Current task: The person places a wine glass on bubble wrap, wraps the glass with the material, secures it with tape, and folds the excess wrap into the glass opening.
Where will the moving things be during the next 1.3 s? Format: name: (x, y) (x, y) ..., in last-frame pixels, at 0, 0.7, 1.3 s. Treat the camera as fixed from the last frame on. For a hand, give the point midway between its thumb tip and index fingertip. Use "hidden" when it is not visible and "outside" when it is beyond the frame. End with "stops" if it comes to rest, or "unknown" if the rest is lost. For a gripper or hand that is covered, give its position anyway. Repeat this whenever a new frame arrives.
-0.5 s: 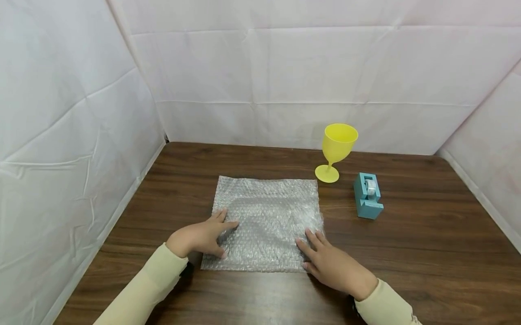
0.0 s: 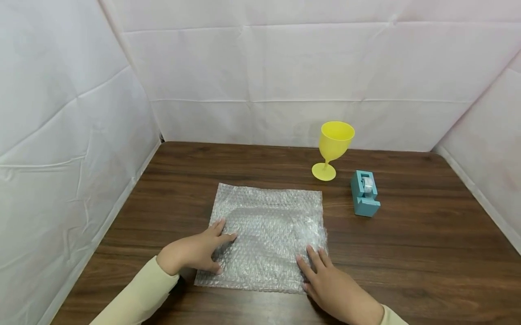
left hand: (233, 250) (244, 227) (290, 144)
right hand: (301, 269) (305, 256) (349, 160)

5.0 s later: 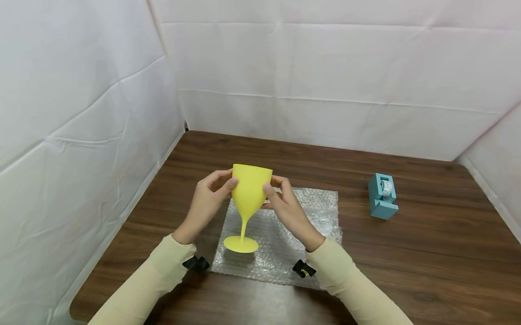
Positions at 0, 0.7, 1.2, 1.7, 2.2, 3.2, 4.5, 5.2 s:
yellow plastic wine glass: (248, 201) (235, 210) (235, 213) (237, 214) (238, 214) (242, 214) (247, 215) (248, 215)
left hand: (241, 175) (230, 187) (232, 191) (231, 193) (232, 193) (237, 191) (245, 190) (245, 189)
right hand: (267, 180) (250, 194) (248, 200) (250, 202) (250, 203) (257, 200) (262, 203) (264, 203)

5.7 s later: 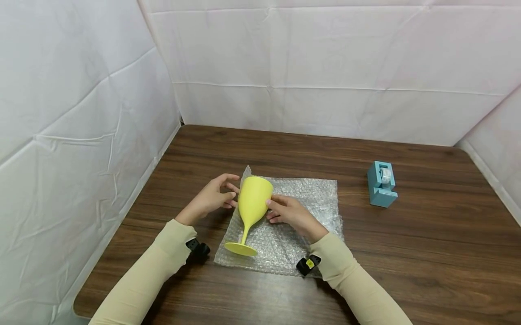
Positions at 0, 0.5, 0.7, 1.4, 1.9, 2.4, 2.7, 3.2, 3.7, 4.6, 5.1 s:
clear bubble wrap sheet: (282, 224) (282, 224) (283, 225) (284, 225) (286, 225) (287, 225) (289, 225) (290, 225) stops
yellow plastic wine glass: (252, 209) (255, 209) (257, 210) (260, 210) (263, 210) (265, 210) (267, 210) (271, 210) (273, 210) (277, 211) (278, 211)
left hand: (240, 184) (246, 187) (248, 187) (251, 187) (254, 188) (256, 188) (258, 188) (262, 187) (265, 186) (270, 185) (272, 184)
right hand: (268, 199) (273, 199) (273, 200) (277, 200) (280, 195) (279, 196) (282, 196) (285, 198) (287, 198) (292, 200) (293, 199)

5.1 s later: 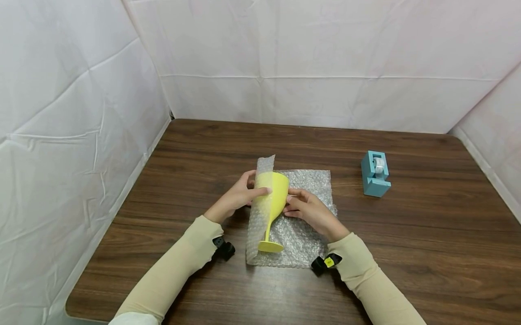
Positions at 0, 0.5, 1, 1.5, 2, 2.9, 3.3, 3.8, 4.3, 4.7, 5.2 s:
yellow plastic wine glass: (272, 205) (274, 205) (276, 205) (276, 205) (278, 205) (281, 204) (281, 205) (285, 204) stops
left hand: (265, 178) (268, 178) (273, 178) (274, 178) (273, 175) (273, 178) (274, 179) (279, 179) (282, 179) stops
right hand: (287, 192) (284, 196) (285, 197) (284, 198) (286, 197) (292, 197) (294, 197) (297, 199) (298, 200) stops

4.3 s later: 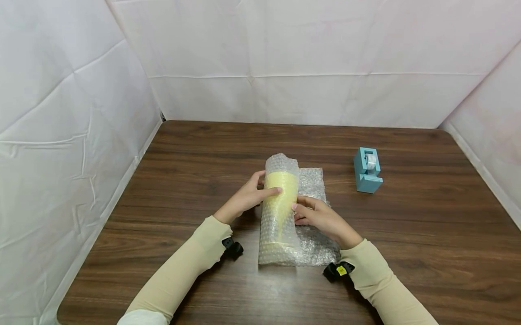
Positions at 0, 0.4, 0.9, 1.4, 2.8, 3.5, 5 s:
clear bubble wrap sheet: (290, 214) (290, 214) (291, 213) (292, 213) (295, 213) (296, 213) (301, 213)
yellow plastic wine glass: (280, 203) (281, 204) (281, 203) (283, 203) (288, 203) (289, 203) (294, 203)
left hand: (275, 178) (276, 178) (277, 178) (279, 178) (281, 173) (280, 174) (287, 174)
right hand: (292, 199) (293, 200) (294, 200) (296, 199) (302, 198) (304, 198) (312, 199)

